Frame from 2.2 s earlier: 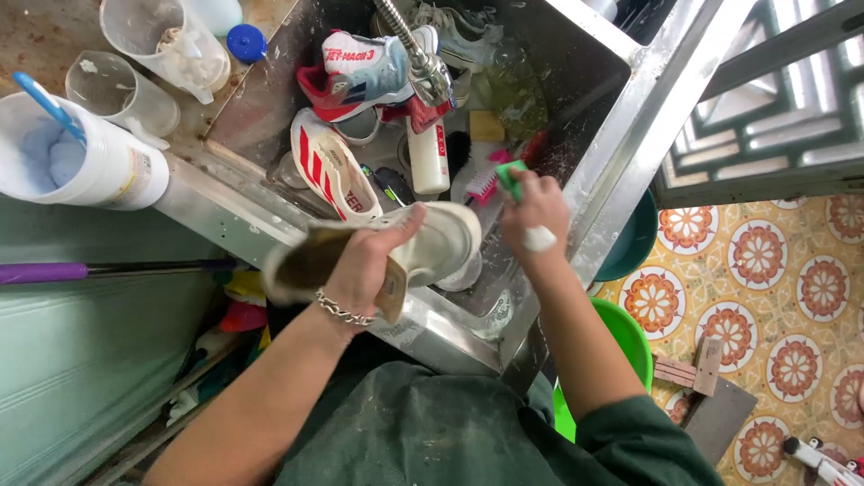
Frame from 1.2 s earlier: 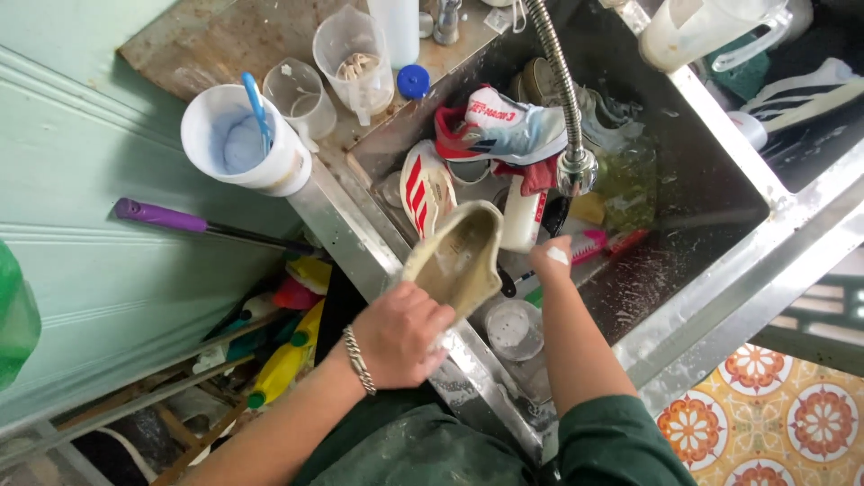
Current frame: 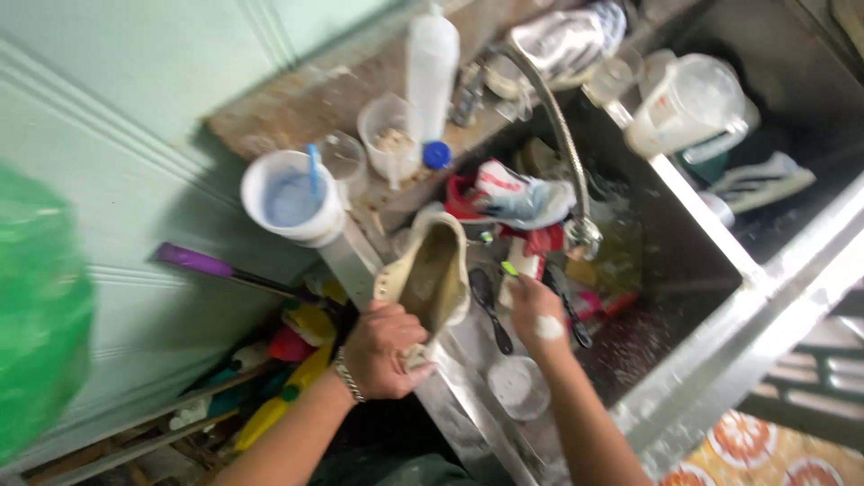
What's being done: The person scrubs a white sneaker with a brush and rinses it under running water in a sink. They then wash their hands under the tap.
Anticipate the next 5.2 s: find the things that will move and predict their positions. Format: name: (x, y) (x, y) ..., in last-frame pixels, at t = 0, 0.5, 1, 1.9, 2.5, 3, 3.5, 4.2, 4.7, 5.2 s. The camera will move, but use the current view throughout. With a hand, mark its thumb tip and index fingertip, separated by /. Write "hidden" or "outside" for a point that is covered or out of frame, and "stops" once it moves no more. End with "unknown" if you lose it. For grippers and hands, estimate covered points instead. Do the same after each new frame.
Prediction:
white canvas sneaker: (427, 281) (432, 279) (428, 279) (427, 276) (425, 276) (425, 278) (421, 281) (421, 276) (446, 313) (445, 310)
green and black toothbrush: (510, 270) (463, 217) (401, 149) (421, 136) (440, 113) (646, 69) (790, 351) (591, 306) (565, 316) (546, 323)
bunch of white shoelaces: (393, 140) (393, 140) (388, 154) (391, 141) (403, 121) (530, 222) (660, 326) (531, 325) stops
black scrub brush: (485, 297) (485, 297) (485, 297) (485, 297) (485, 297) (485, 297) (485, 297) (485, 297) (505, 333) (529, 375)
left hand: (436, 366)/(410, 355) (439, 367)/(417, 349) (438, 360)/(422, 345) (437, 360)/(418, 347) (437, 358)/(413, 348) (436, 355)/(415, 348) (436, 353)/(415, 348) (436, 355)/(413, 342) (444, 394)/(420, 386) (454, 385)/(428, 388)
right hand: (513, 284)/(512, 283) (425, 135)/(432, 141) (416, 127)/(419, 140) (444, 126)/(445, 131) (473, 117)/(467, 115) (703, 92)/(695, 81) (850, 388)/(849, 366) (606, 350)/(607, 322) (482, 326)/(492, 306) (557, 393)/(545, 379)

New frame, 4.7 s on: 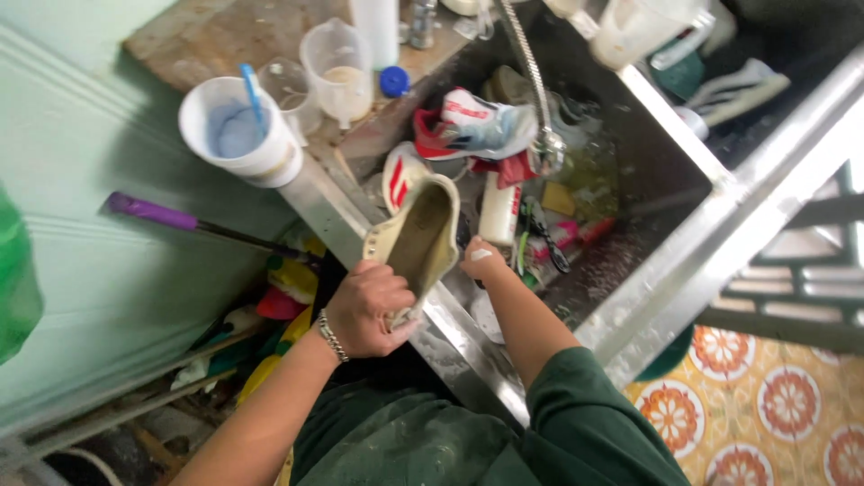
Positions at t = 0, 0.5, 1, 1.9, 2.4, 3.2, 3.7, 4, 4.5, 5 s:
white canvas sneaker: (417, 240) (417, 238) (425, 255) (482, 326) (474, 342) (479, 348) (469, 336) (470, 340) (461, 340) (474, 349)
green and black toothbrush: (543, 241) (526, 252) stops
black scrub brush: (483, 267) (506, 295) (501, 314) (481, 331) (462, 343) (473, 362) (440, 340) (454, 356) (437, 347) (469, 372)
left hand: (421, 318)/(396, 312) (431, 309)/(406, 315) (439, 347)/(440, 320) (478, 366)/(484, 310) (439, 362)/(455, 310) (435, 353)/(445, 310) (429, 356)/(444, 311) (423, 366)/(442, 308) (432, 372)/(443, 282) (430, 385)/(449, 292)
right hand: (466, 265)/(475, 246) (535, 312)/(525, 302) (521, 327)/(524, 318) (501, 348)/(495, 332) (498, 366)/(488, 355) (512, 400)/(493, 370) (481, 373)/(463, 346) (493, 381)/(483, 364) (475, 371)/(463, 349) (514, 391)/(496, 373)

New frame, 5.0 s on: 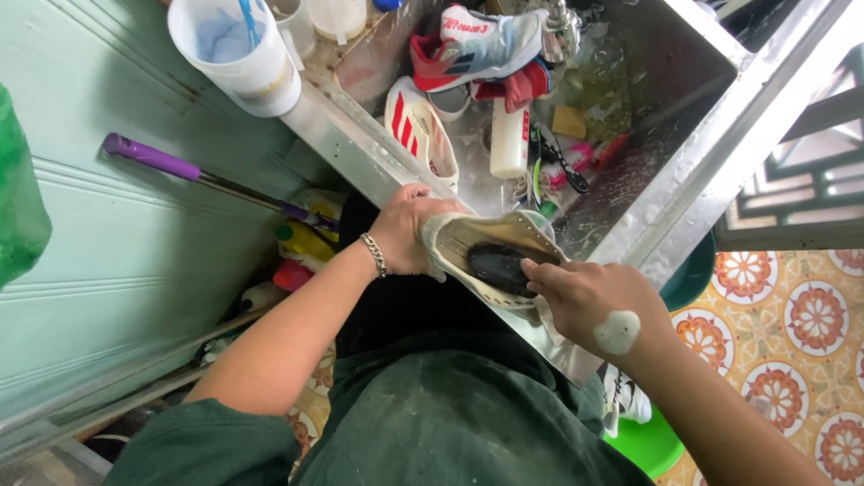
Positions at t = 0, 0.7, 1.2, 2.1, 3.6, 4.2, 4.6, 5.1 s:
black scrub brush: (498, 266) (494, 266) (478, 261) (461, 251) (458, 243) (481, 261) (469, 248) (463, 245)
left hand: (456, 301)/(463, 212) (467, 293)/(465, 207) (452, 300)/(467, 229) (450, 284)/(465, 221) (450, 271)/(459, 224) (451, 281)/(465, 228) (456, 271)/(462, 225) (459, 264)/(464, 227)
right hand: (545, 287)/(524, 276) (538, 286)/(524, 278) (523, 282)/(514, 276) (510, 286)/(493, 270) (491, 274)/(484, 265) (518, 282)/(504, 271) (521, 287)/(500, 263) (507, 273)/(494, 261)

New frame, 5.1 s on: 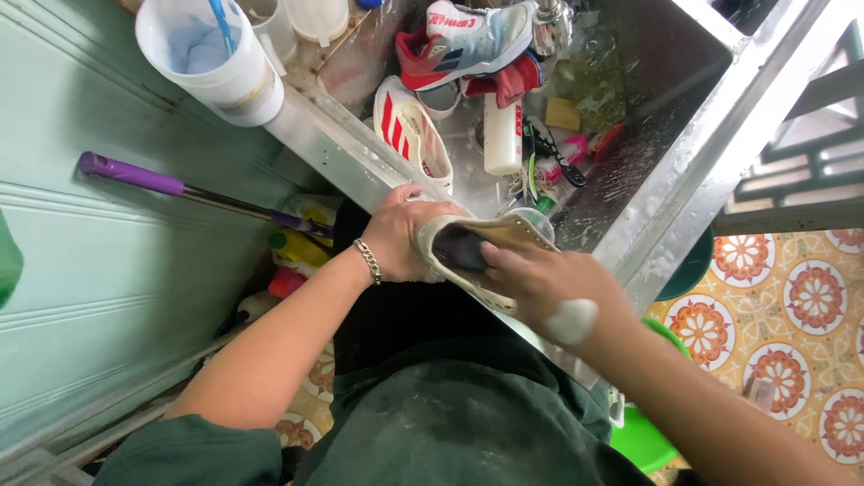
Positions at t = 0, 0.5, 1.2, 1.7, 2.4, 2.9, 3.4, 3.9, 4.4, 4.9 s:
black scrub brush: (462, 250) (480, 258) (493, 280) (459, 258) (486, 262) (448, 244) (483, 265) (487, 268) (452, 244) (455, 248)
left hand: (458, 268)/(461, 230) (453, 278)/(463, 228) (452, 274)/(461, 228) (453, 282)/(459, 227) (447, 287)/(454, 230) (448, 294)/(454, 224) (449, 276)/(456, 228) (448, 278)/(457, 227) stops
right hand: (509, 277)/(495, 264) (516, 277)/(508, 265) (538, 299)/(524, 289) (510, 289)/(492, 274) (521, 290)/(503, 267) (498, 279)/(479, 252) (527, 296)/(506, 270) (526, 288)/(513, 277) (498, 274)/(484, 260) (499, 275)/(490, 262)

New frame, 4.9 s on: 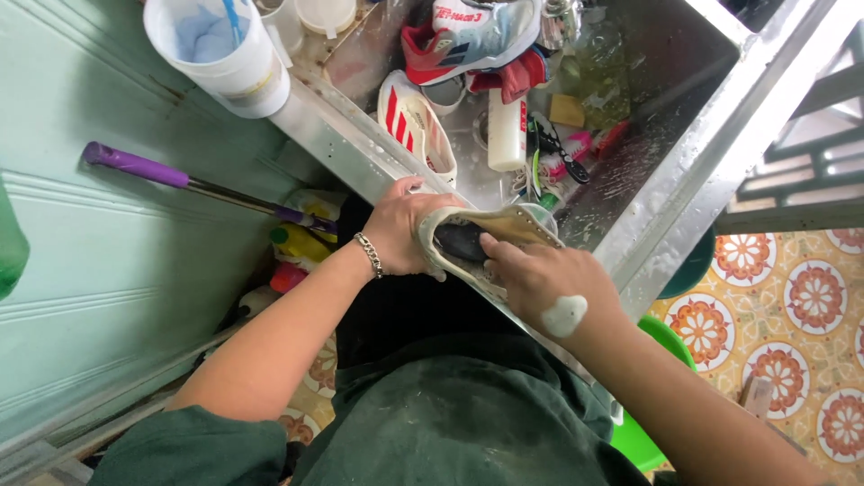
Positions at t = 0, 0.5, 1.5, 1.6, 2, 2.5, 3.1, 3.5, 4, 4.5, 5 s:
white canvas sneaker: (486, 246) (490, 252) (501, 248) (514, 244) (535, 244) (457, 190) (472, 141) (494, 137) (580, 136) (626, 153) (618, 133)
black scrub brush: (462, 243) (479, 254) (570, 251) (650, 251) (599, 213) (570, 159) (579, 162) (586, 165) (570, 195) (634, 154) (610, 154)
left hand: (455, 279)/(462, 218) (451, 279)/(461, 221) (469, 297)/(459, 222) (485, 299)/(463, 226) (522, 315)/(509, 263) (412, 157)/(484, 164) (437, 109)/(472, 143) (456, 117)/(492, 124) (565, 98)/(569, 131) (633, 105)/(628, 144) (617, 98)/(623, 150)
right hand: (506, 270)/(496, 257) (522, 276)/(507, 265) (604, 291)/(596, 269) (644, 291)/(637, 280) (538, 266)/(555, 263) (554, 219)/(565, 204) (515, 231)/(519, 236) (610, 226)/(609, 184) (579, 222)/(575, 216) (622, 168)/(618, 157) (600, 183)/(600, 179)

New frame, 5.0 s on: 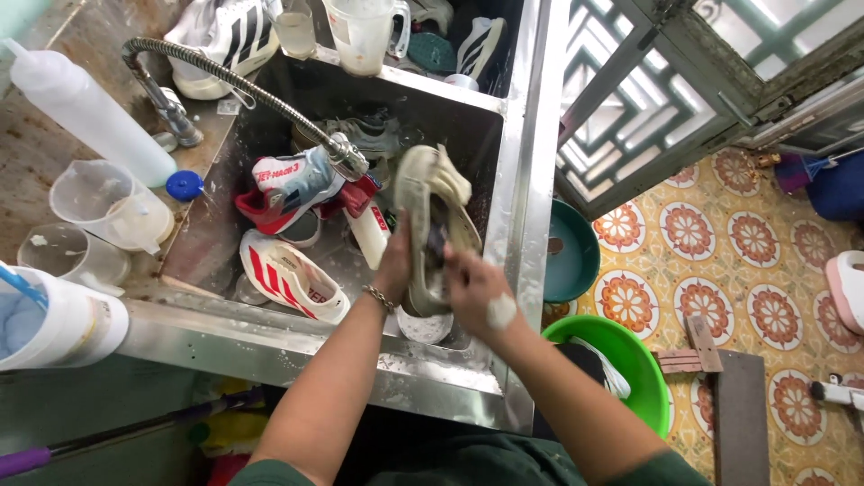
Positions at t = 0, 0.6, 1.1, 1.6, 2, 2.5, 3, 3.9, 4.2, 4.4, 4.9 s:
white canvas sneaker: (432, 227) (429, 243) (415, 224) (427, 239) (425, 231) (421, 233) (430, 247) (422, 252) (424, 256) (411, 238) (418, 251)
black scrub brush: (436, 243) (443, 238) (428, 257) (448, 252) (439, 254) (429, 256) (443, 230) (436, 237) (440, 242) (424, 266) (435, 248)
left hand: (412, 208)/(448, 232) (403, 221)/(440, 247) (394, 210)/(428, 233) (408, 228)/(423, 256) (396, 222)/(429, 244) (395, 220)/(430, 247) (416, 220)/(449, 249) (406, 207)/(439, 213) (408, 202)/(435, 218) (396, 198)/(423, 220) (404, 207)/(427, 221)
right hand: (440, 268)/(441, 263) (441, 265)/(440, 255) (440, 284)/(437, 279) (447, 263)/(446, 263) (434, 271)/(431, 264) (431, 272)/(429, 262) (442, 236)/(441, 228) (438, 248)/(437, 245) (435, 260)/(432, 255) (431, 288)/(428, 283) (428, 276)/(429, 267)

